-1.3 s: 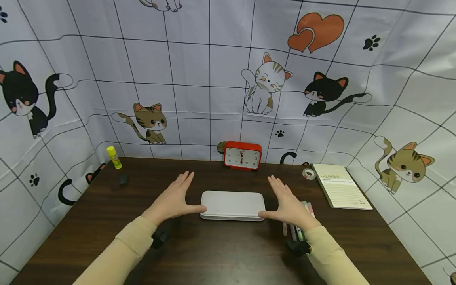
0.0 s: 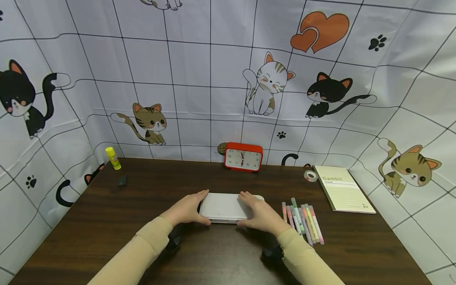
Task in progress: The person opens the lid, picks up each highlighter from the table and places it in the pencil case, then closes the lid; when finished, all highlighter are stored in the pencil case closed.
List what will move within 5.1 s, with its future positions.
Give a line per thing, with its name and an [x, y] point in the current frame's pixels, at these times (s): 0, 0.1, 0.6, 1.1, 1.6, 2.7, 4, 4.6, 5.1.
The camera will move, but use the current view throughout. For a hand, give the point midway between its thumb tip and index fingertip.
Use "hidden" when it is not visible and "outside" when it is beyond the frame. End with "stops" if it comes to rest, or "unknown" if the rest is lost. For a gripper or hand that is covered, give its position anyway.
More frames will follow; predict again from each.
right hand: [235, 208] [234, 209] [231, 209] [230, 210] [232, 215] [235, 218] [234, 211] [238, 205] [244, 200]

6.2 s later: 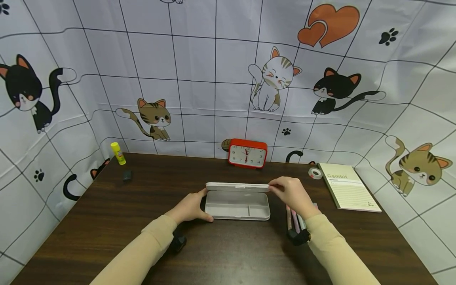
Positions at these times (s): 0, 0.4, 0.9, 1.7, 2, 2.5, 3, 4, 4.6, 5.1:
right hand: [265, 187] [266, 180] [266, 175] [264, 170] [264, 169] [264, 169] [274, 173] [311, 205] [319, 222] [324, 222]

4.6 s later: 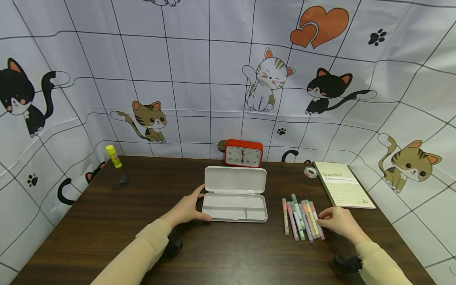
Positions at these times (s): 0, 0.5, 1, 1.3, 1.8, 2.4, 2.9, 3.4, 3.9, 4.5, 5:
pink highlighter: [317, 220] [322, 219] [324, 214] [317, 208] [300, 203] [276, 200] [258, 198] [244, 198] stops
right hand: [315, 220] [319, 220] [321, 216] [315, 211] [298, 205] [274, 200] [256, 199] [243, 198] [244, 197] [254, 197] [266, 197]

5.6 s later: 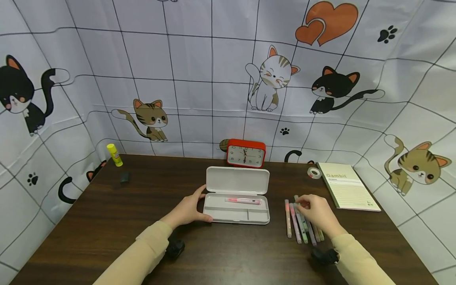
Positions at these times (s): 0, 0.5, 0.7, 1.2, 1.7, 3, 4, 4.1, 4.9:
yellow highlighter: [321, 235] [321, 235] [321, 235] [320, 222] [323, 222] [295, 203] [255, 202] [253, 203] [246, 205]
right hand: [293, 205] [310, 212] [312, 214] [316, 218] [320, 220] [292, 202] [255, 202] [252, 202] [249, 200]

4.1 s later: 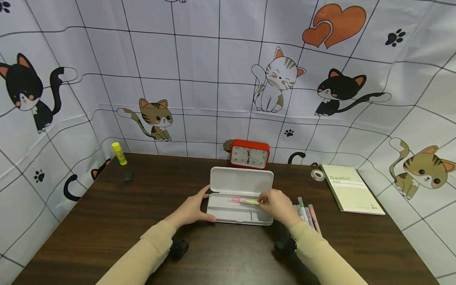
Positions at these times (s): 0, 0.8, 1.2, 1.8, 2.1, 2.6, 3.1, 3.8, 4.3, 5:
orange highlighter: [315, 219] [315, 219] [315, 219] [315, 219] [315, 219] [315, 219] [324, 228] [328, 227] [327, 222] [311, 212]
right hand: [256, 203] [253, 201] [260, 200] [279, 201] [290, 205] [309, 213] [312, 218] [319, 221] [321, 220] [303, 211]

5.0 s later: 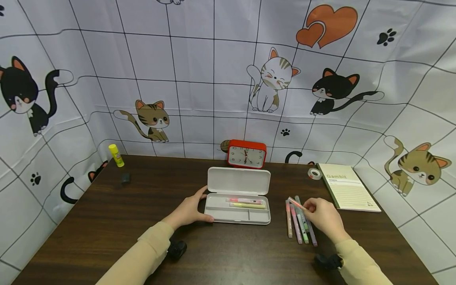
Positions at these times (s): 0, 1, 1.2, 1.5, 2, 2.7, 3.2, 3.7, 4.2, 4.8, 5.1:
orange highlighter: [306, 210] [266, 202] [261, 202] [252, 202] [246, 202] stops
right hand: [300, 209] [262, 202] [256, 202] [249, 203] [244, 202] [253, 201] [262, 201] [276, 204] [291, 207] [303, 214] [305, 218]

